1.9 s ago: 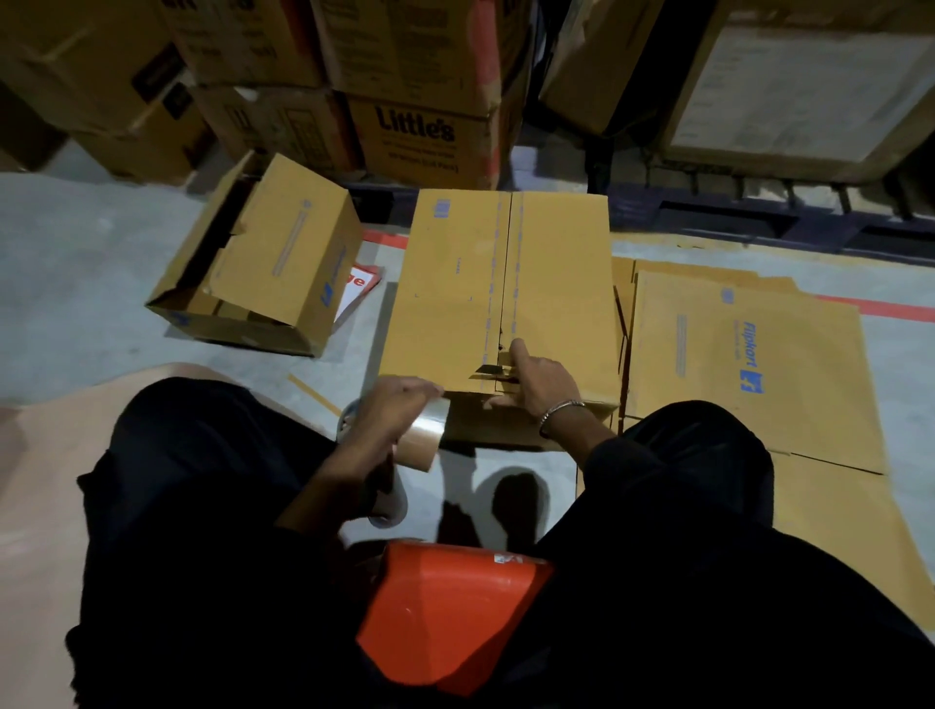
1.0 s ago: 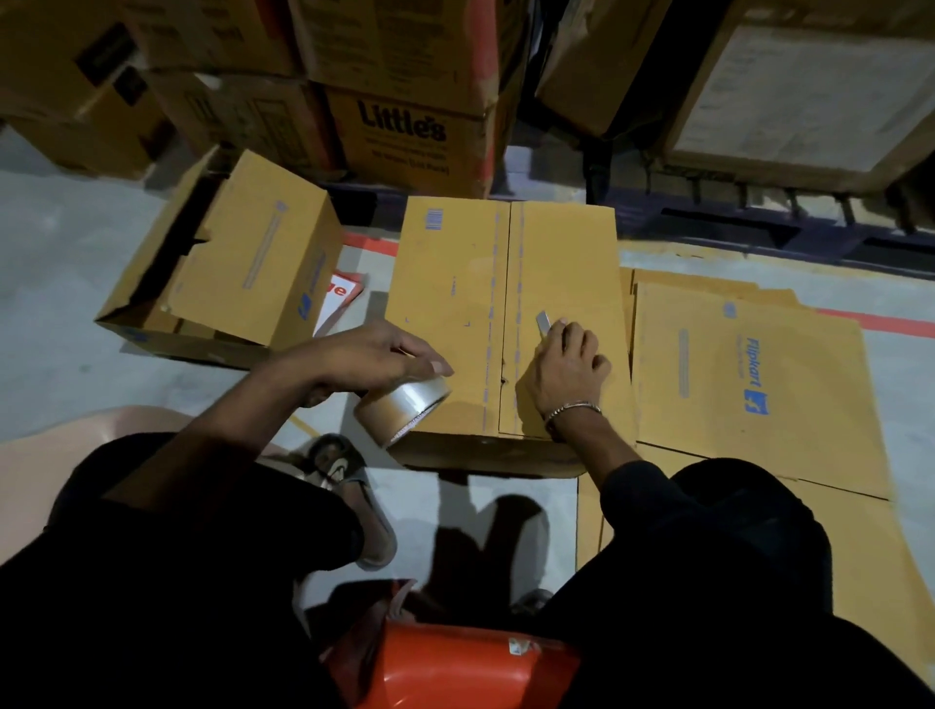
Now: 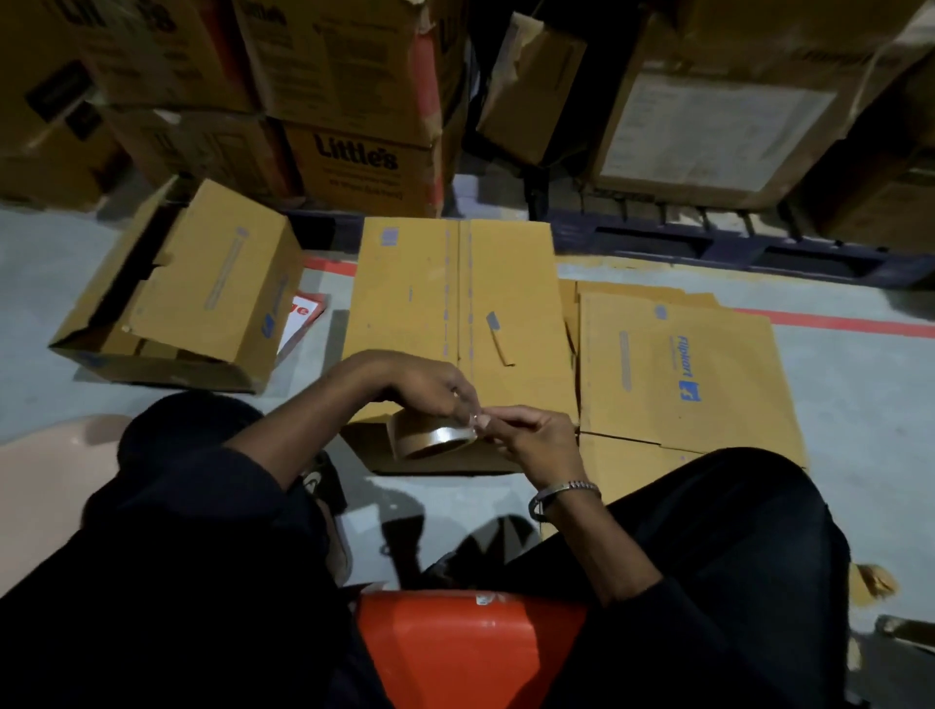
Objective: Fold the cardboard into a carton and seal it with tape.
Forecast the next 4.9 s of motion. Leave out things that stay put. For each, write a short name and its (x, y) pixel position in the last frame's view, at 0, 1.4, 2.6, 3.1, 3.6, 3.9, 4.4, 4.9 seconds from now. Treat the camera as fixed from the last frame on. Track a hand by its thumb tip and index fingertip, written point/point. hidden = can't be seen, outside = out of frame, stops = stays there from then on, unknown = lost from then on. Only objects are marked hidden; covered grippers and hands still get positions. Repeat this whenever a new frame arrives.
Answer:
roll of clear packing tape: (431, 431) (290, 413) (299, 423) (297, 425) (300, 421) (300, 420) (299, 420) (319, 431)
left hand: (477, 417)/(478, 418) (324, 406)/(294, 420) (333, 411)/(294, 414) (330, 415)/(292, 407) (330, 415)/(293, 404) (329, 416)/(296, 415) (329, 416)/(333, 394) (340, 418)/(352, 401)
right hand: (479, 416)/(481, 413) (577, 413)/(579, 422) (579, 426)/(580, 428) (571, 400)/(583, 395) (348, 420)/(350, 417) (427, 420)/(421, 422) (578, 416)/(576, 405) (572, 391)/(581, 417)

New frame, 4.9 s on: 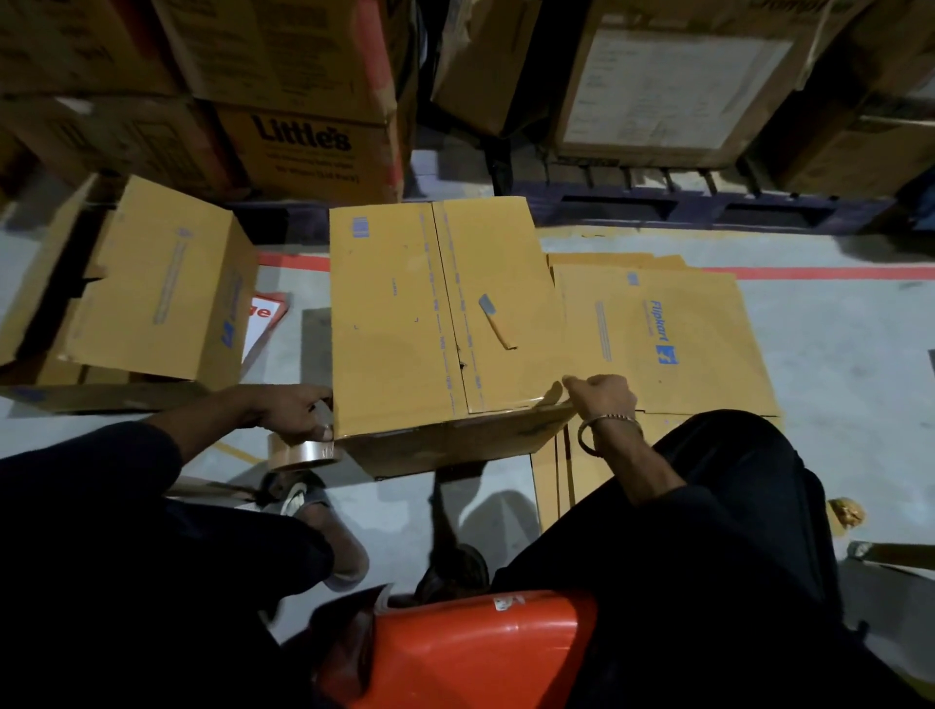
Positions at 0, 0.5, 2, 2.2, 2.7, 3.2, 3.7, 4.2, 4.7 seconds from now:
roll of clear packing tape: (302, 447) (295, 449) (253, 454) (256, 455) (255, 454) (257, 451) (240, 446) (240, 439) (228, 427)
small knife with wooden handle: (497, 323) (497, 323) (356, 451) (340, 443) (309, 443) (312, 450) (321, 468) (325, 418) (326, 424)
left hand: (323, 430)/(333, 410) (301, 435)/(315, 425) (292, 446)/(296, 450) (296, 445)/(296, 450) (300, 445)/(298, 448) (301, 439)/(301, 442) (281, 439)/(281, 441) (279, 424)/(281, 429) (264, 411)/(268, 416)
right hand: (564, 375)/(574, 400) (536, 392)/(578, 378) (365, 454)/(335, 478) (348, 449)/(349, 459) (300, 464)/(324, 438) (306, 466)/(328, 451) (329, 479)/(339, 469) (313, 418)/(353, 406) (330, 443)/(350, 401)

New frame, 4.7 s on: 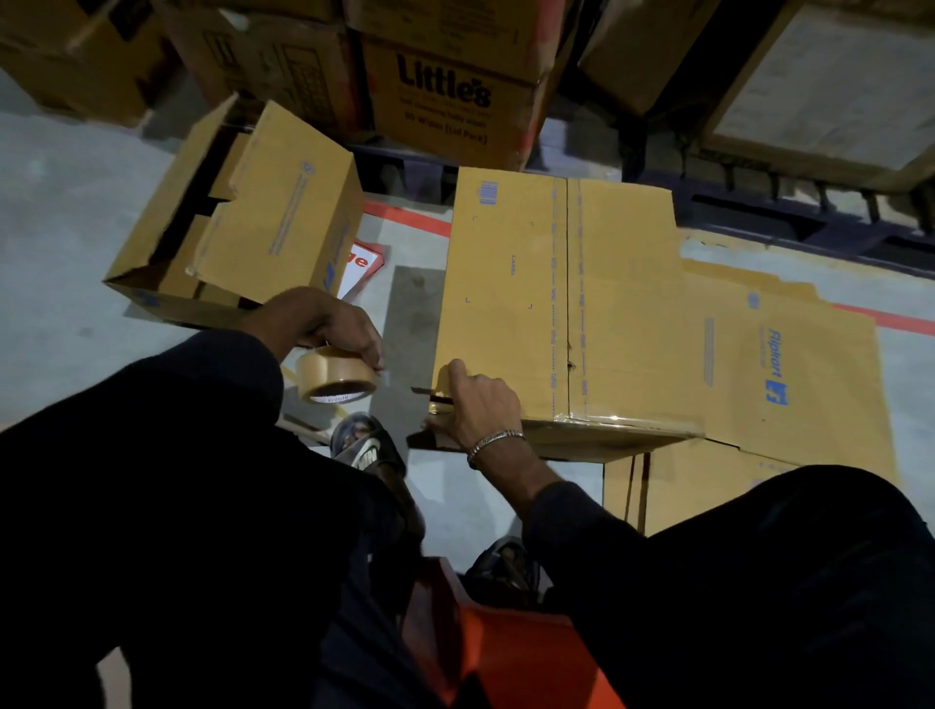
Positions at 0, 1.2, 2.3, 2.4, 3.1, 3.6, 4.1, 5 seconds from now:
brown cardboard carton with taped seam: (564, 314) (564, 314) (574, 317) (576, 326) (604, 394) (653, 321) stops
roll of clear packing tape: (337, 376) (408, 292) (423, 265) (423, 273) (505, 274) (574, 276) stops
small knife with wooden handle: (435, 396) (610, 308) (617, 357) stops
left hand: (373, 368)/(375, 373) (428, 252)/(424, 253) (440, 292)/(430, 251) (438, 303)/(433, 264) (454, 318)/(462, 315) (585, 269)/(600, 272) (583, 263)/(600, 267) (598, 279)/(605, 235)
right hand: (433, 415)/(460, 377) (612, 335)/(632, 311) (658, 274)/(672, 296) (657, 289)/(674, 310) (643, 372)/(690, 362) (606, 279)/(601, 246) (603, 269)/(603, 246) (603, 273)/(614, 236)

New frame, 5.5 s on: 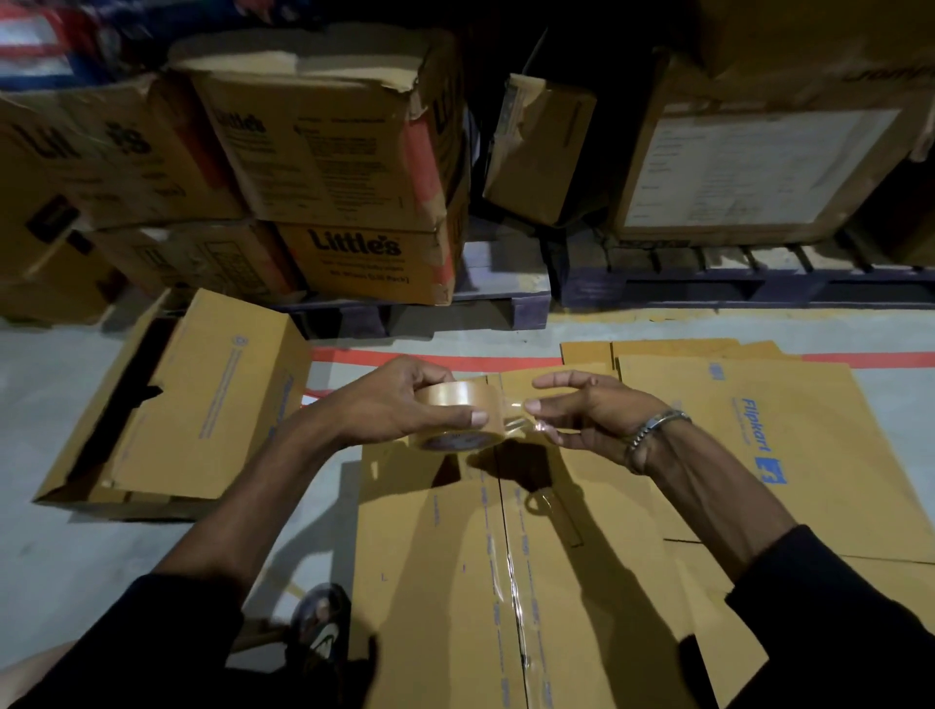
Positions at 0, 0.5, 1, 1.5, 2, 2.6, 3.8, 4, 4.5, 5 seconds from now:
roll of clear packing tape: (456, 414) (351, 409) (326, 384) (329, 385) (333, 399) (338, 412) (338, 413) (338, 413) (319, 424) (304, 423)
small knife with wooden handle: (560, 510) (560, 510) (560, 510) (560, 510) (560, 510) (560, 510) (560, 510) (560, 510) (560, 510) (553, 486)
left hand: (483, 416)/(462, 420) (385, 401)/(357, 407) (356, 377)/(331, 388) (364, 378)/(335, 388) (367, 387)/(336, 397) (366, 384)/(343, 412) (340, 393)/(339, 395) (345, 387)/(342, 402) (351, 400)/(319, 420) (338, 405)/(326, 392)
right hand: (532, 413)/(531, 384) (611, 366)/(609, 348) (633, 350)/(639, 338) (616, 355)/(629, 342) (608, 359)/(618, 352) (615, 357)/(621, 344) (555, 361)/(572, 376) (551, 360)/(568, 372) (551, 398)/(568, 364) (554, 511)/(560, 475)

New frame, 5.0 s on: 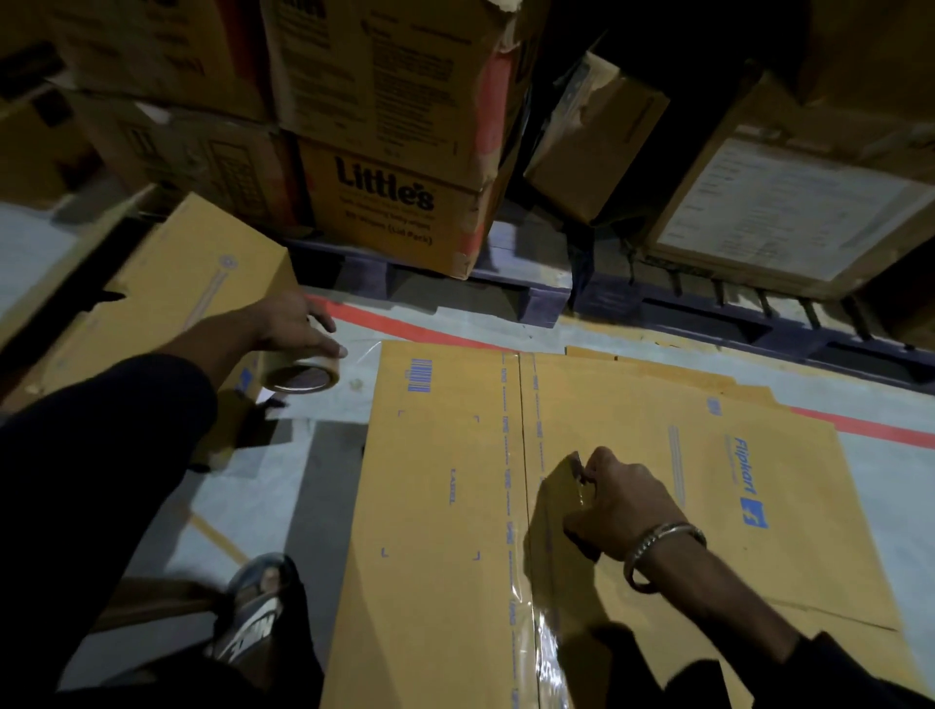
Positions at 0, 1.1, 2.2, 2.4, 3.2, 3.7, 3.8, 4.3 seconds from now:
roll of clear packing tape: (301, 365) (284, 367) (257, 366) (260, 369) (271, 341) (282, 342) (312, 410) hidden
small knife with wooden handle: (581, 488) (362, 363) (420, 309) (406, 311) (415, 364) (592, 493) (606, 499) (574, 434)
left hand: (347, 353)/(332, 336) (343, 352)/(338, 354) (316, 353)/(311, 352) (318, 354)/(313, 354) (312, 311)/(305, 315) (380, 343)/(318, 326) (394, 382)/(341, 365) (149, 309)/(108, 279)
right hand: (581, 516)/(591, 478) (358, 384)/(364, 398) (418, 327)/(431, 323) (383, 311)/(428, 317) (378, 360)/(448, 347) (512, 501)/(569, 504) (523, 507)/(583, 503) (432, 446)/(511, 439)

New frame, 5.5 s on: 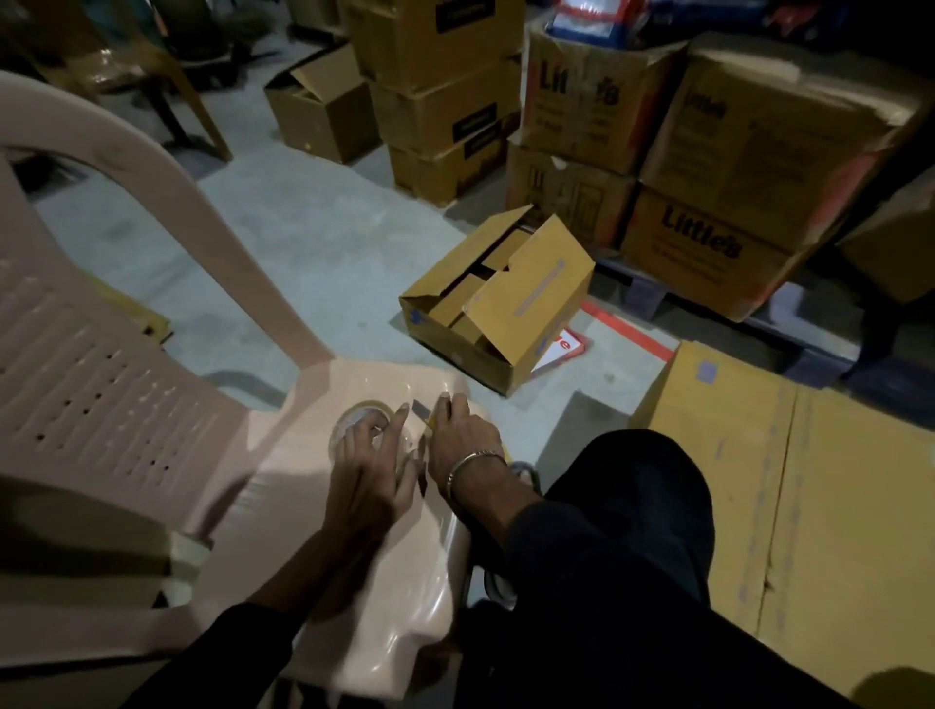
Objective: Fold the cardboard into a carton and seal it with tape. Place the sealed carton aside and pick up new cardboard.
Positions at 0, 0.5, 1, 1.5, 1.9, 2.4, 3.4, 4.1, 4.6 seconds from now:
brown cardboard carton with taped seam: (782, 512) (782, 512) (782, 512) (782, 512) (782, 512) (747, 502) (825, 410) stops
roll of clear packing tape: (362, 431) (390, 440) hidden hidden hidden hidden hidden hidden hidden
left hand: (409, 453)/(399, 407) (615, 348)/(614, 347) (712, 429)/(710, 408) (748, 381)/(753, 355) (731, 361)/(697, 356) (699, 339)/(674, 349) (753, 402)/(659, 355) (739, 400)/(655, 353) (740, 401)/(657, 352)
right hand: (432, 434)/(454, 393) (657, 333)/(677, 329) (841, 472)/(840, 470) (792, 383)/(791, 376) (867, 406)/(873, 420) (893, 399)/(905, 435) (924, 445)/outside (806, 431)/(874, 408) (811, 418)/(872, 400)

